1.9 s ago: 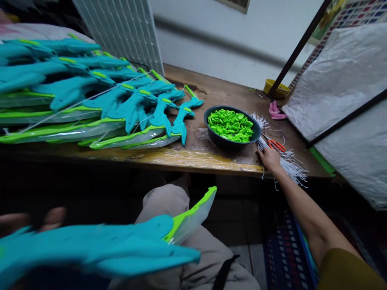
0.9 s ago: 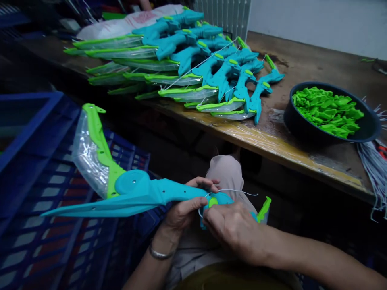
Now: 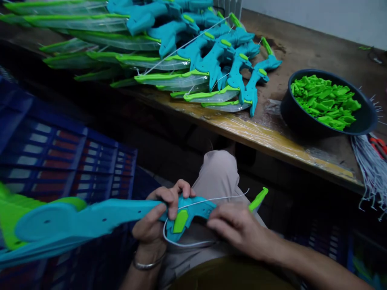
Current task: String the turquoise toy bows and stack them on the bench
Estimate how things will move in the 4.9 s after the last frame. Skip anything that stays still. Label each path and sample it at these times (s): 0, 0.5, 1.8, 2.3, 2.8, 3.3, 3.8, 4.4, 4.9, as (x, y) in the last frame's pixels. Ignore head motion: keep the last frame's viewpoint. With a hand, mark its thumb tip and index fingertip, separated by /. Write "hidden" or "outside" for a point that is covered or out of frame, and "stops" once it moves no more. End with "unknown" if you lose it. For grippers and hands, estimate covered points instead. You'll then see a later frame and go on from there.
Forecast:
turquoise and green toy bow: (178, 219) (178, 220) hidden hidden (160, 220) (161, 220) (161, 225) (187, 215) (221, 229)
white bowstring: (166, 222) (160, 226) (260, 238) (258, 238) (257, 238) (255, 237) (249, 237) (241, 237) (228, 221)
right hand: (212, 219)/(212, 225) (240, 189)/(241, 195) (267, 183)/(264, 187) (264, 182)/(261, 186) (262, 183)/(260, 187) (261, 184)/(260, 188) (258, 184)/(259, 188) (268, 183)/(267, 190) unknown

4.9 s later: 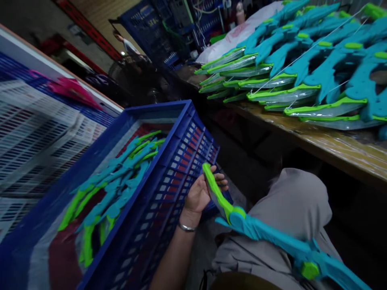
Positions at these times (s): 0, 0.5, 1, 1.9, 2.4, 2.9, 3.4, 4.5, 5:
turquoise and green toy bow: (308, 262) (344, 285) (276, 260) (266, 246) (267, 246) (266, 245) (276, 240) (333, 285) (314, 270)
white bowstring: (312, 259) (301, 212) (283, 240) (263, 228) (265, 228) (267, 226) (273, 225) (380, 263) (383, 268)
left hand: (203, 179)/(215, 170) (215, 171)/(220, 172) (187, 187)/(201, 196) (191, 191)/(201, 199) (191, 191)/(201, 199) (193, 190)/(202, 198) (196, 176)/(207, 188) (236, 175)/(237, 181) (235, 175)/(240, 179)

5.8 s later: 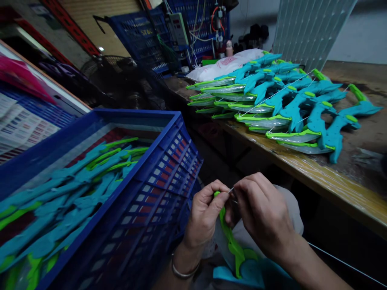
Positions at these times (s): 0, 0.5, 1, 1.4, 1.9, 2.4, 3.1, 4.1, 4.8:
turquoise and green toy bow: (296, 280) (283, 282) (291, 282) (290, 279) (296, 279) (312, 281) (314, 284) (318, 289) outside
white bowstring: (339, 260) (337, 260) (340, 261) (341, 261) (342, 262) (333, 255) (337, 259) (336, 257) (345, 262)
left hand: (229, 192)/(231, 197) (235, 193)/(233, 203) (233, 195)/(231, 200) (232, 192)/(231, 199) (233, 194)/(234, 201) (232, 194)/(232, 204) (236, 196)/(236, 206) (235, 197)/(237, 209) (239, 196)/(238, 208)
right hand: (239, 189)/(235, 197) (245, 191)/(239, 196) (232, 201)/(227, 208) (232, 200)/(229, 206) (232, 191)/(238, 194) (234, 199)/(233, 208) (238, 196)/(240, 202) (242, 198)/(239, 205) (247, 206)/(247, 213)

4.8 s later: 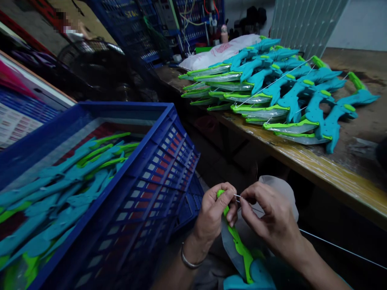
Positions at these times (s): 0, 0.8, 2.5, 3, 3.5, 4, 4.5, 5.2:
turquoise and green toy bow: (308, 282) hidden (317, 70) stops
white bowstring: (339, 247) outside (271, 85) stops
turquoise and green toy bow: hidden hidden hidden hidden (266, 118) (341, 166) (294, 171) (289, 176)
small green plastic insert: hidden hidden hidden hidden outside outside (345, 198) (310, 186)
left hand: (235, 189)/(235, 201) (213, 138)/(221, 160) unknown
right hand: (243, 198)/(244, 205) (259, 241)/(249, 223) outside unknown

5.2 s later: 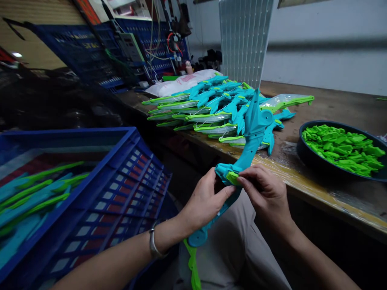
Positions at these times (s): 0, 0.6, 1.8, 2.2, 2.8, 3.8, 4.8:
turquoise and green toy bow: (229, 175) (231, 177) (215, 160) (212, 173) (208, 190) (215, 201) (223, 204)
small green plastic insert: (233, 178) (235, 178) (209, 155) hidden hidden hidden hidden
small green plastic insert: hidden hidden hidden hidden hidden (326, 149) (219, 203)
left hand: (236, 185)/(233, 176) (236, 180)/(234, 179) (209, 146)/(214, 152) unknown
right hand: (241, 176)/(237, 180) (241, 179)/(244, 173) (317, 138)/(314, 142) (312, 141)/(317, 144) (318, 139)/(318, 142) (324, 149)/(323, 145) (225, 198)/(220, 199)

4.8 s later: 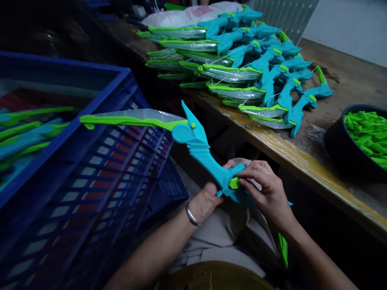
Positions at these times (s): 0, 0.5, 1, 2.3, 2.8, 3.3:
turquoise and green toy bow: (232, 181) (234, 183) (236, 185) (245, 184) (235, 191) (227, 198)
small green plastic insert: (234, 183) (235, 183) (239, 185) (245, 192) hidden hidden
right hand: (240, 178)/(236, 178) (240, 178)/(236, 180) (239, 183)/(235, 167) (255, 207)/(253, 184) outside outside

